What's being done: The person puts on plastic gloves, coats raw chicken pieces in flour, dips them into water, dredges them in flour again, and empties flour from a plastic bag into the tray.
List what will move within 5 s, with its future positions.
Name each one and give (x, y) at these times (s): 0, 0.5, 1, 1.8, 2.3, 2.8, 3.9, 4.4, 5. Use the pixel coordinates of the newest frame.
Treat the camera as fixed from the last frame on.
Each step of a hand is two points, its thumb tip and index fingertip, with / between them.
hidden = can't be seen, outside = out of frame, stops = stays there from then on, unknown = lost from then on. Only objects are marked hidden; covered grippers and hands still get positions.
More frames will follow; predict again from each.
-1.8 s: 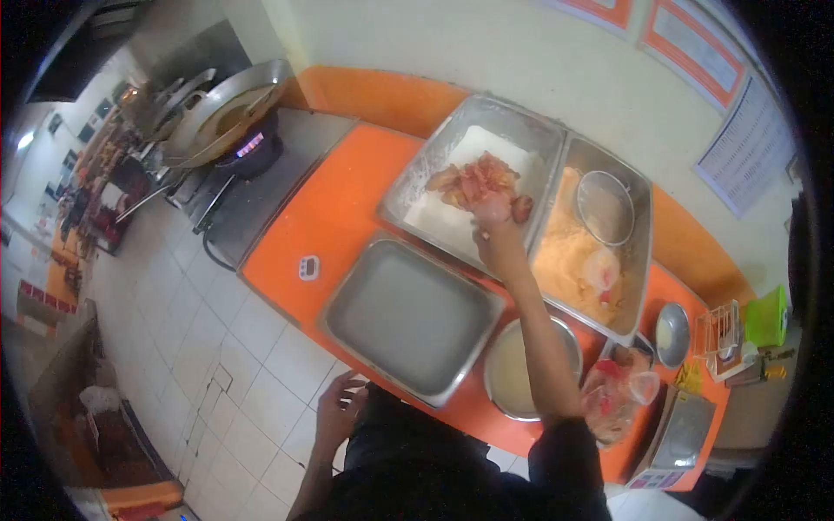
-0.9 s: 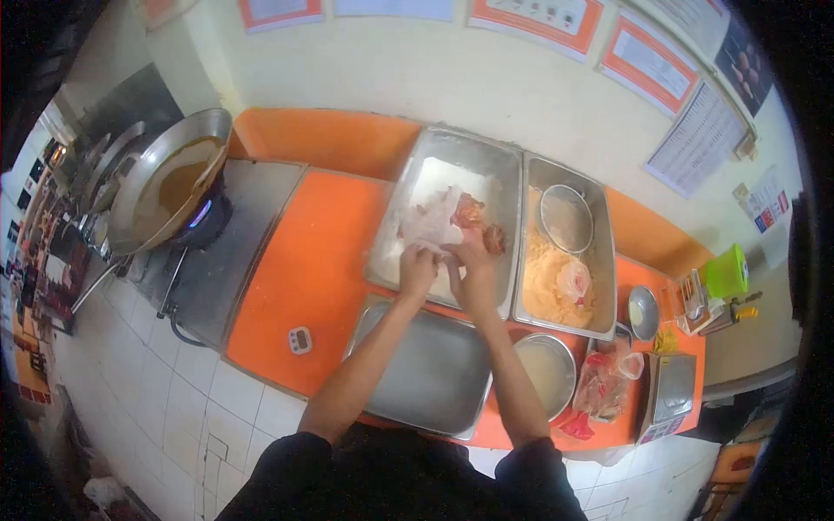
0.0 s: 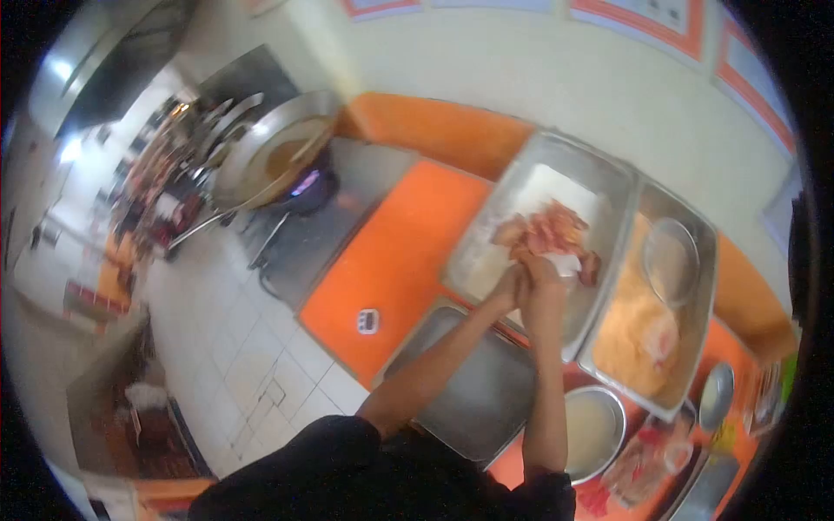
left hand: (541, 272)/(540, 256) (536, 240)/(557, 238) (520, 242)/(549, 246) (539, 291)/(532, 282) (537, 303)/(539, 294) (537, 307)/(538, 296) (539, 324)/(547, 313) (533, 333)/(536, 324) (550, 353)/(553, 346)
right hand: (525, 276)/(523, 256) (515, 291)/(517, 281) (485, 316)/(485, 306) (569, 282)/(572, 276) (577, 292)/(581, 278) (609, 291)/(593, 259) (592, 296)/(564, 269) (588, 302)/(578, 288) (612, 264)/(584, 234)

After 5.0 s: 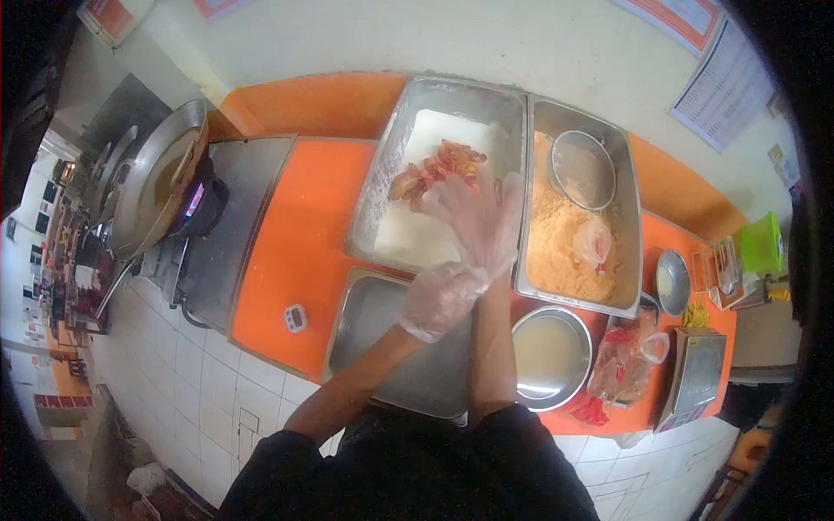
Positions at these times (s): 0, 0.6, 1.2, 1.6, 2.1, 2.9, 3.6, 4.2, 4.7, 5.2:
large steel tray of white flour: (440, 176) (443, 190) (359, 172) (311, 179) (317, 226) (294, 271) (289, 278) stops
small white digital timer: (294, 318) (294, 318) (294, 318) (294, 318) (297, 412) hidden hidden hidden hidden hidden
pile of raw chicken pieces: (440, 173) (437, 188) (354, 171) (302, 176) (316, 223) (298, 273) (287, 279) (277, 267) (285, 252) (258, 259)
left hand: (481, 291)/(482, 283) (362, 228)/(357, 235) (278, 212)/(280, 218) (266, 231)/(275, 243) (275, 279)/(292, 281) (240, 352)/(250, 361) (268, 316)/(257, 295) (270, 297)/(255, 269) (279, 268)/(277, 255) (249, 309)/(256, 285)
right hand: (518, 183)/(480, 162) (513, 264)/(521, 269) (416, 204)/(429, 205) (318, 290)/(330, 287) (298, 414)/(305, 409) (506, 398)/(520, 383) (283, 368)/(300, 343) (294, 313)/(297, 306) (283, 279)/(314, 253) (274, 283)/(287, 278)

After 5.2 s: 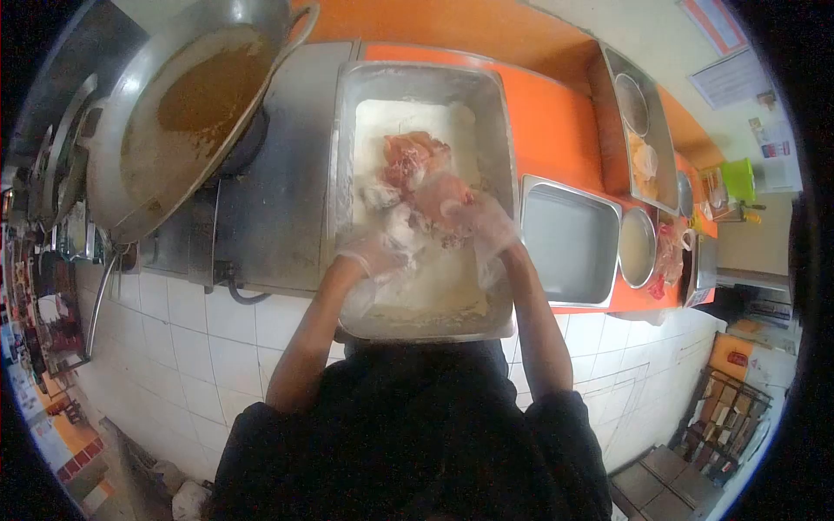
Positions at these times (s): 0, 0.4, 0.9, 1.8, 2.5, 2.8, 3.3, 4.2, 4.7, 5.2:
left hand: (407, 255)/(390, 221) (427, 286)/(432, 270) (438, 295)/(442, 279) (420, 257)/(407, 253) (434, 253)/(434, 229) (434, 275)/(425, 266) (437, 265)/(421, 271) (410, 315)/(386, 298) (428, 289)/(421, 283) (442, 266)/(436, 240)
right hand: (449, 210)/(448, 203) (445, 278)/(445, 270) (452, 297)/(450, 284) (468, 210)/(468, 211) (444, 254)/(446, 244) (446, 264)/(451, 261) (450, 264)/(448, 262) (412, 291)/(409, 286) (426, 296)/(416, 282) (452, 269)/(457, 247)

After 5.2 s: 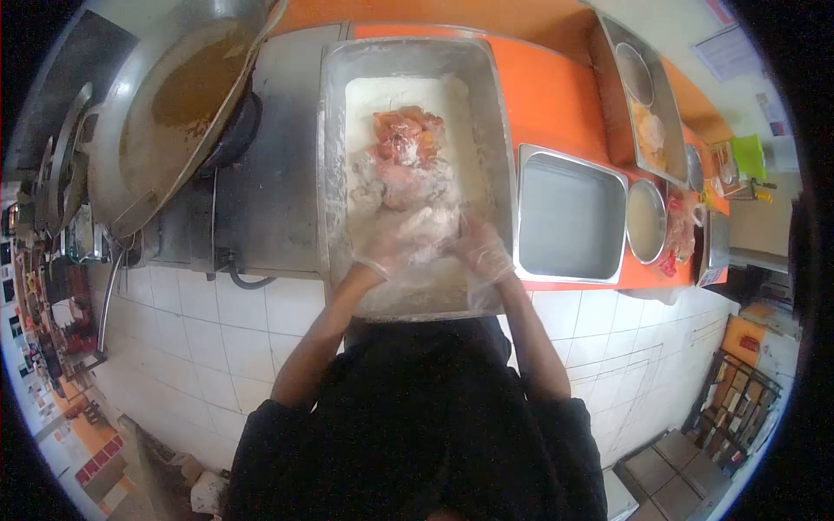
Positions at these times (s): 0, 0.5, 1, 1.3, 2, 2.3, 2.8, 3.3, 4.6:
pile of raw chicken pieces: (407, 156) (407, 156) (418, 159) (412, 156) (416, 136) (410, 155) (410, 151) (403, 136) (408, 131)
left hand: (432, 239)/(427, 212) (430, 242)/(414, 227) (419, 194)/(393, 179) (414, 206)/(395, 184) (401, 182)/(383, 152) (386, 182)/(377, 176) (419, 221)/(417, 214) (380, 150)/(357, 145) (399, 147)/(378, 143)
right hand: (445, 242)/(450, 220) (433, 251)/(445, 235) (452, 201)/(454, 194) (421, 218)/(432, 193) (411, 195)/(427, 158) (434, 196)/(439, 182) (413, 230)/(403, 210) (388, 146)/(401, 106) (424, 157)/(449, 135)

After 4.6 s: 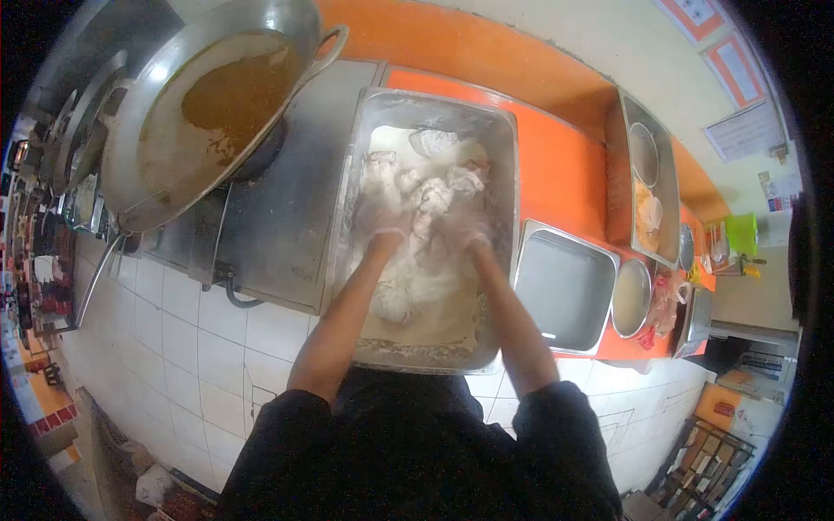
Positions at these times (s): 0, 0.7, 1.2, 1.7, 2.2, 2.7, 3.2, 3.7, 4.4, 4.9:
pile of raw chicken pieces: (425, 189) (429, 200) (429, 193) (425, 196) (433, 184) (426, 177) (422, 168) (418, 172) (417, 183) (418, 172)
left hand: (415, 205)/(394, 196) (390, 283)/(385, 275) (404, 246)/(398, 245) (410, 312)/(394, 303) (456, 204)/(425, 178) (420, 209)/(407, 197) (390, 169)/(367, 163) (395, 218)/(374, 209) (403, 262)/(387, 253) (419, 261)/(413, 244)
right hand: (435, 217)/(462, 199) (429, 282)/(455, 259) (445, 245)/(449, 227) (417, 310)/(447, 282) (442, 226)/(449, 196) (413, 224)/(433, 199) (443, 176)/(441, 165) (460, 219)/(466, 202) (438, 253)/(435, 245) (429, 277)/(432, 258)

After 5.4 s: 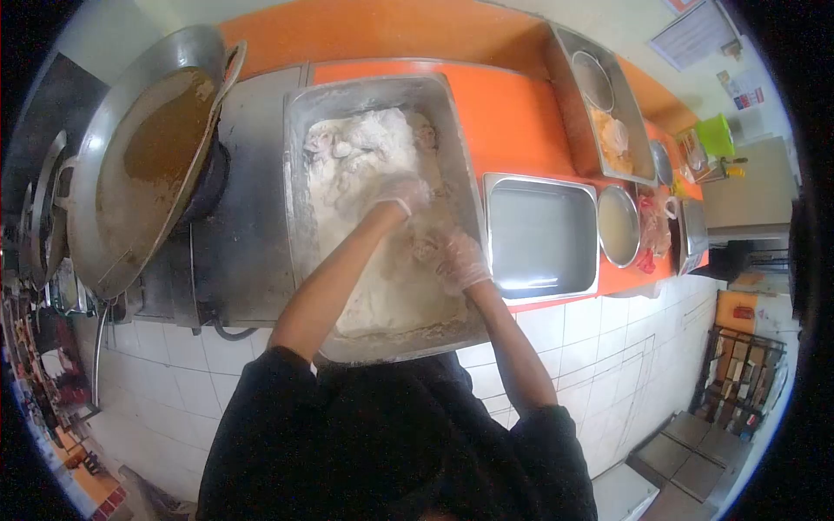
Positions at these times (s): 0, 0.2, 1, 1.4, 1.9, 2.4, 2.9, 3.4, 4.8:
handful of floured chicken pieces: (433, 247) (427, 229) (439, 245) (416, 241) (402, 243) (400, 258) (426, 248) (536, 245) (559, 244)
left hand: (423, 200)/(421, 198) (408, 222)/(404, 216) (418, 136)/(408, 138) (398, 249)/(393, 241) (381, 260)/(380, 250) (356, 265)/(360, 248) (355, 300)/(343, 277) (359, 304)/(349, 289) (346, 292)/(335, 280)
right hand: (429, 248)/(431, 238) (420, 237)/(424, 222) (430, 245)/(438, 242) (412, 256)/(419, 242) (398, 253)/(401, 248) (410, 252)/(409, 245) (446, 239)/(446, 236) (538, 245)/(536, 233) (569, 235)/(571, 233)

